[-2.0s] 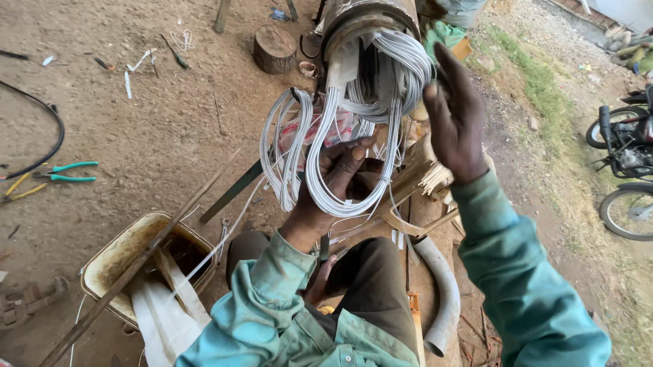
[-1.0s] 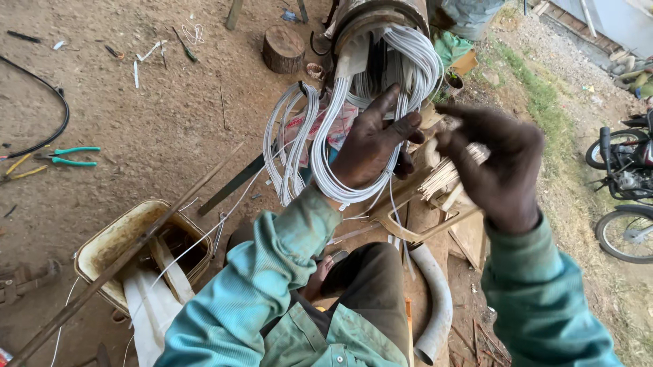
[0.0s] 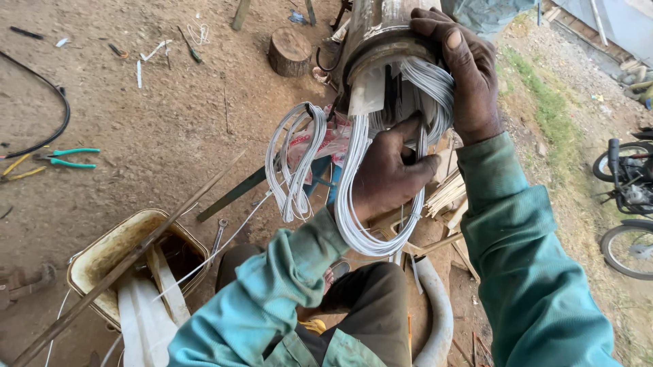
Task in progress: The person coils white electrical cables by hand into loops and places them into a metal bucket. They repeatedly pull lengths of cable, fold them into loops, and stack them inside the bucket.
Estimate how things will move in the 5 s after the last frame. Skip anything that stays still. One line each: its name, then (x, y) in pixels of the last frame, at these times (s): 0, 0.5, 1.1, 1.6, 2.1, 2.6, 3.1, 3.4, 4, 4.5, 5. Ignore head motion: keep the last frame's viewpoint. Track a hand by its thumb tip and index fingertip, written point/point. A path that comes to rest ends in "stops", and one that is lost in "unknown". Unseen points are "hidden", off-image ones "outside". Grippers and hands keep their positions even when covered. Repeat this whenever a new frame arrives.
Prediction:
cylindrical metal motor housing: (393, 41) (393, 38) (401, 35) (394, 40) (390, 36) (400, 29) (396, 39) (396, 39) (396, 39) (388, 56) (392, 69)
large white wire coil: (380, 199) (388, 192) (382, 184) (354, 197) (299, 170) (311, 167) (334, 178) (339, 180) (352, 180) (378, 172) (395, 164)
left hand: (431, 159)/(439, 138) (446, 158)/(446, 133) (418, 167)/(417, 133) (351, 166)/(342, 130) (301, 119)/(298, 105) (314, 112)/(313, 72) (297, 176)/(329, 135) (333, 164)/(329, 116) (323, 141)/(313, 124) (393, 232)/(406, 186) (422, 225)/(426, 195)
right hand: (454, 35)/(416, 24) (466, 29)/(425, 19) (444, 88)/(467, 28) (384, 112)/(433, 67) (370, 116)/(418, 58) (375, 111)/(419, 54) (378, 198)/(392, 150) (378, 195)/(381, 146) (387, 184)/(391, 145) (401, 120)/(458, 51) (427, 116)/(441, 64)

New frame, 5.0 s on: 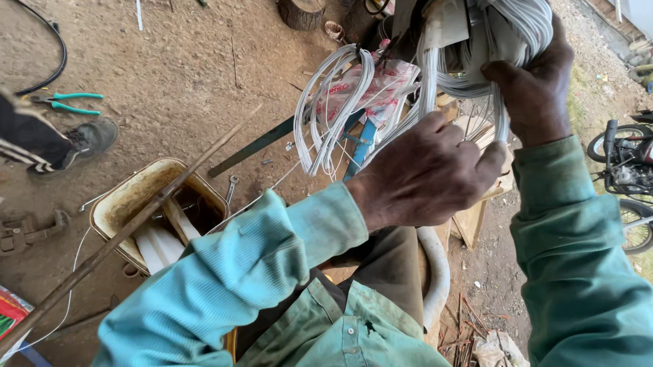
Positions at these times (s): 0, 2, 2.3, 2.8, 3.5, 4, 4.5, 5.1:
cylindrical metal motor housing: (459, 10) hidden hidden outside outside outside outside outside
large white wire coil: (459, 112) (389, 108) (369, 98) (393, 97) (415, 110) (459, 85) (442, 70) (451, 64)
left hand: (483, 174)/(489, 145) (386, 77)/(365, 58) (368, 60)/(351, 40) (393, 78)/(390, 55) (416, 77)/(416, 68) (484, 147)/(474, 99) (474, 125)/(475, 99) (475, 100)/(462, 91)
right hand: (486, 66)/(512, 8) (443, 29)/(449, 48) (428, 34)/(431, 44) (430, 39)/outside (479, 98)/(435, 98) (504, 58)/(571, 20) (483, 49)/outside (486, 48)/outside

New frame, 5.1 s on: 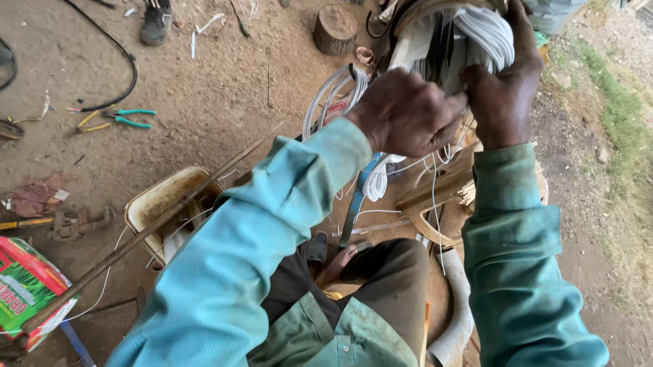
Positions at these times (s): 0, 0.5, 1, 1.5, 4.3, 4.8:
cylindrical metal motor housing: (439, 14) (441, 12) (444, 9) hidden hidden (426, 36)
large white wire coil: (434, 87) (441, 72) (416, 95) (409, 96) hidden hidden
left hand: (456, 120)/(445, 112) (460, 107)/(443, 96) (411, 118)/(402, 91) (400, 118)/(369, 87) (426, 105)/(407, 108) (431, 99)/(426, 97)
right hand: (478, 71)/outside (474, 64)/outside (445, 105)/(446, 83) (421, 109)/(437, 97) unknown

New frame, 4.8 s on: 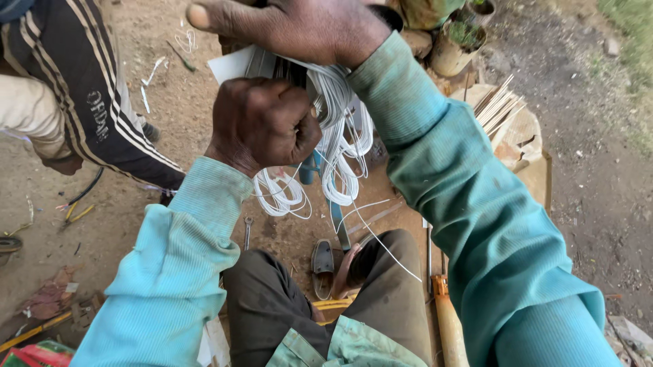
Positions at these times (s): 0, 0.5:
left hand: (308, 109)/(302, 107) (252, 155)/(250, 127)
right hand: (206, 19)/(227, 25) (340, 46)/(329, 24)

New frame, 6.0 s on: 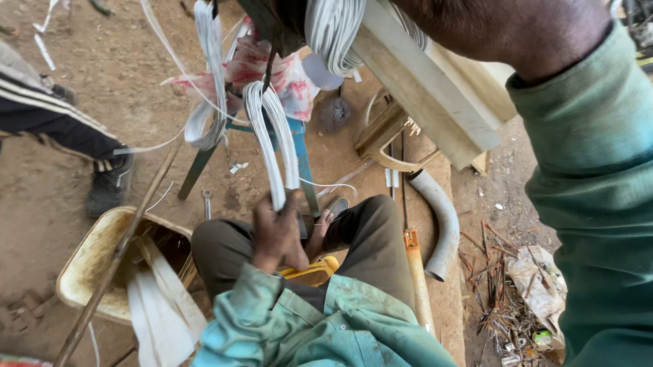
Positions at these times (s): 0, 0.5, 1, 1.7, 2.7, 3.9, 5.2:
small white wire coil: (271, 141) (220, 113) (241, 135) stops
left hand: (297, 193)/(297, 201) (217, 153)/(212, 161) (211, 152)/(190, 123) (283, 84)/(244, 75) (274, 85)/(213, 78) (296, 59)/outside (261, 12)/outside

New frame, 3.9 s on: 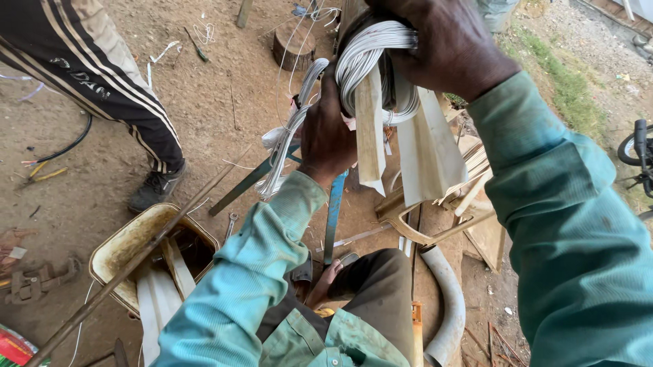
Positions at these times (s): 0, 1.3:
cylindrical metal motor housing: (367, 20) (381, 14)
left hand: (380, 118)/(331, 60) (374, 85)/(342, 47)
right hand: (397, 50)/(381, 19) (381, 34)/(381, 21)

